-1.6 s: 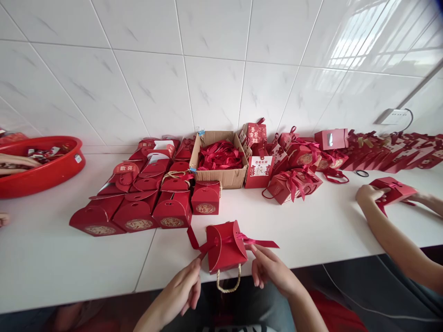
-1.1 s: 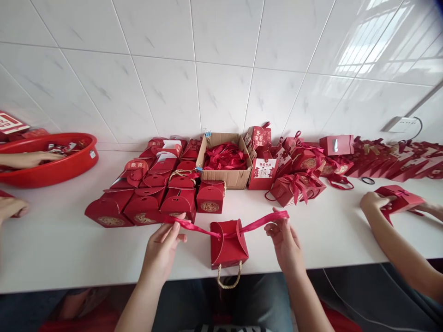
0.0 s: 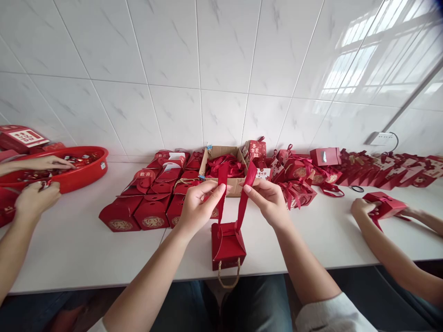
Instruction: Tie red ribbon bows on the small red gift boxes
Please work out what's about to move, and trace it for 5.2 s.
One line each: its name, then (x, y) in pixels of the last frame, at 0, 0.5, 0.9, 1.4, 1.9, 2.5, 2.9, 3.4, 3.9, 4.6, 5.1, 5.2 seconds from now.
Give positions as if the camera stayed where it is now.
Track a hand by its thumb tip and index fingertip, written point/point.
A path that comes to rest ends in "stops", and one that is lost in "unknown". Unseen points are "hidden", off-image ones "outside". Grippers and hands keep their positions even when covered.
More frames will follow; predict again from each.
small red gift box with rope handle: (228, 244) (228, 244) (226, 238) (226, 236) (225, 233) (225, 233) (227, 236) stops
red satin ribbon: (229, 229) (228, 228) (234, 217) (234, 187) (225, 201) (230, 191) (228, 232) (227, 227) (227, 230) (228, 229) (232, 222) (233, 222)
left hand: (227, 186)/(233, 188) (226, 185)/(232, 189) (229, 184)/(232, 193) (240, 191)/(238, 202) (214, 196)/(220, 203) (215, 201)/(215, 191) (163, 248)/(165, 247) (214, 229)/(213, 222) (216, 230)/(211, 231) (216, 230)/(210, 228) (233, 220)/(233, 222) (230, 220)/(232, 220)
right hand: (245, 188)/(241, 188) (244, 189)/(241, 193) (245, 186)/(240, 189) (240, 189)/(239, 201) (236, 203)/(229, 208) (251, 192)/(245, 194) (280, 235)/(280, 242) (240, 228)/(236, 222) (235, 230)/(235, 223) (248, 226)/(249, 234) (232, 226)/(231, 222) (232, 225)/(230, 226)

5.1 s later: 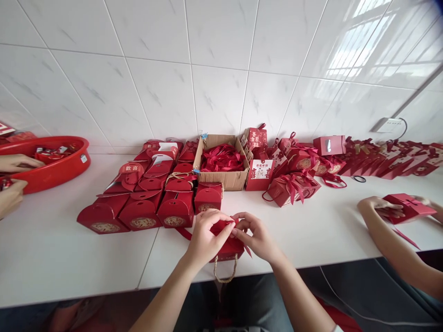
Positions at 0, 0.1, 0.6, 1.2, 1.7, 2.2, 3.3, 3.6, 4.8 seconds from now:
small red gift box with rope handle: (227, 242) (227, 242) (225, 242) (224, 245) (225, 245) (223, 243) (221, 245) (222, 246) (222, 249)
red satin ribbon: (231, 225) (232, 225) (225, 228) (226, 226) (226, 225) (225, 224) (222, 223) (222, 223) (224, 235)
left hand: (232, 222)/(233, 224) (230, 223)/(231, 223) (216, 225)/(212, 236) (227, 225)/(227, 230) (222, 229)/(219, 226) (219, 234)/(220, 228) (218, 231)/(218, 230) (215, 231)/(216, 236) (216, 240)/(220, 243)
right hand: (232, 229)/(229, 224) (231, 228)/(228, 228) (229, 228)/(227, 231) (228, 235)/(221, 238) (225, 233)/(225, 243) (225, 233)/(220, 237) (227, 229)/(223, 226) (228, 232)/(221, 228) (234, 235)/(230, 223)

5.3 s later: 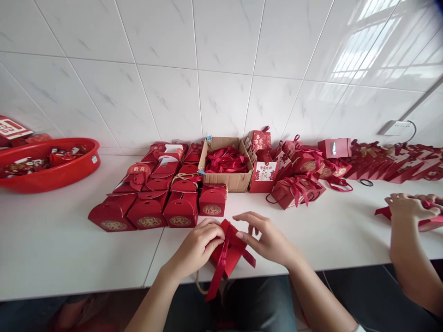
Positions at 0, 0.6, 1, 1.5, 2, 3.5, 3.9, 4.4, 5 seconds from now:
red satin ribbon: (228, 241) (223, 241) (220, 250) (220, 249) (219, 248) (230, 240) (231, 240) (233, 241) (225, 242)
left hand: (220, 238)/(223, 245) (222, 235)/(224, 240) (215, 227)/(217, 231) (219, 238)/(216, 237) (219, 228)/(216, 236) (229, 238)/(223, 235) (230, 235)/(221, 236) (232, 239)/(221, 237) (220, 231)/(218, 239)
right hand: (239, 238)/(233, 227) (235, 244)/(221, 248) (241, 246)/(218, 251) (243, 244)/(219, 251) (241, 245)/(219, 252) (237, 229)/(237, 226) (236, 229)/(240, 233) (239, 228)/(247, 233) (226, 241)/(228, 240)

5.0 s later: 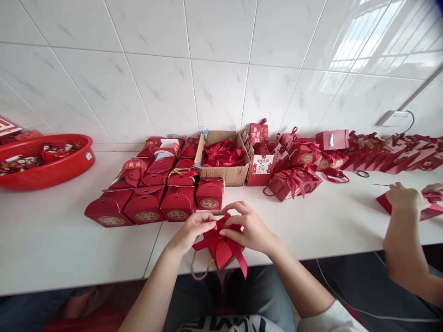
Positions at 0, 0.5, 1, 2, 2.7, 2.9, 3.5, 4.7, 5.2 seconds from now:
small red gift box with rope handle: (224, 243) (221, 244) (223, 243) (241, 240) (269, 185) stops
red satin ribbon: (220, 233) (219, 235) (219, 234) (241, 232) (272, 178) stops
red satin ribbon: hidden hidden hidden hidden hidden hidden hidden (235, 189) (248, 267)
left hand: (216, 223)/(214, 231) (215, 216)/(218, 220) (218, 214)/(218, 220) (217, 255)/(222, 237) (220, 256)/(226, 247) (220, 256)/(226, 250) (212, 250)/(215, 239) (245, 230)/(249, 219) (239, 302)/(247, 288)
right hand: (222, 233)/(224, 232) (224, 235)/(225, 236) (224, 238)/(224, 237) (232, 263)/(260, 232) (259, 192)/(279, 186) (262, 192)/(282, 188) (269, 204)/(285, 197) (266, 231)/(256, 232) (264, 228)/(257, 231)

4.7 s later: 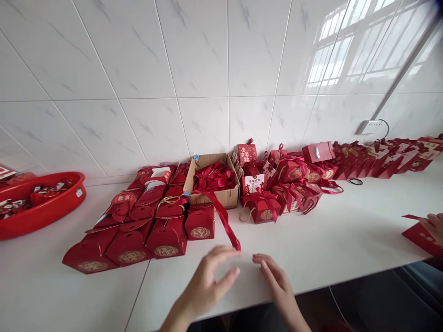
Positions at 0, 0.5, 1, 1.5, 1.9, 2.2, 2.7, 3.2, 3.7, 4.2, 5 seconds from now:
small red gift box with rope handle: (200, 221) (200, 221) (200, 221) (206, 224) (216, 239) (219, 242) (228, 270) stops
red satin ribbon: (223, 217) (244, 312) (294, 296) (303, 277) (291, 281) (287, 285) (259, 279) (256, 275) (249, 267) (241, 261) (267, 271)
left hand: (235, 264)/(240, 250) outside unknown
right hand: (261, 262)/(252, 262) (258, 258)/(252, 262) (320, 248)/(315, 246) (302, 254)/(296, 255) (286, 255)/(284, 269) (277, 258)/(277, 276) (249, 260)/(254, 285) (249, 263)/(255, 288) (246, 259)/(252, 279) (245, 258)/(247, 266) (387, 296)/(344, 272)

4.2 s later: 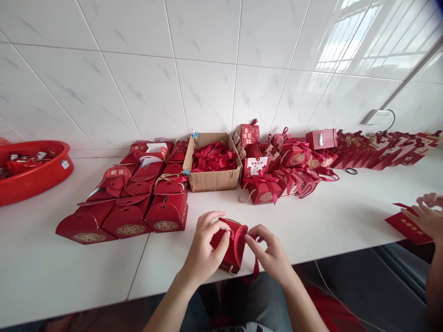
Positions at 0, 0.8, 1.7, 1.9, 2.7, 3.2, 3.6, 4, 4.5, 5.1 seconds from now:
red satin ribbon: (241, 238) (272, 247) (225, 245) (225, 247) (226, 238) (233, 238) (230, 241) (228, 243) (230, 238) (228, 239)
left hand: (227, 231)/(231, 235) (212, 246)/(214, 240) (203, 241)/(201, 233) (203, 235)/(203, 230) (114, 250)/(113, 251) (203, 236)/(205, 237) (188, 234)/(187, 238) (194, 236)/(189, 246) (195, 227)/(191, 233) (198, 240)/(192, 251)
right hand: (247, 235)/(248, 242) (411, 274)/(363, 251) (221, 234)/(221, 244) (220, 233)/(220, 242) (267, 245)/(264, 250) (252, 253)/(250, 261) (260, 248)/(259, 260) (263, 247)/(269, 260) (277, 241)/(279, 253) (269, 237)/(272, 248)

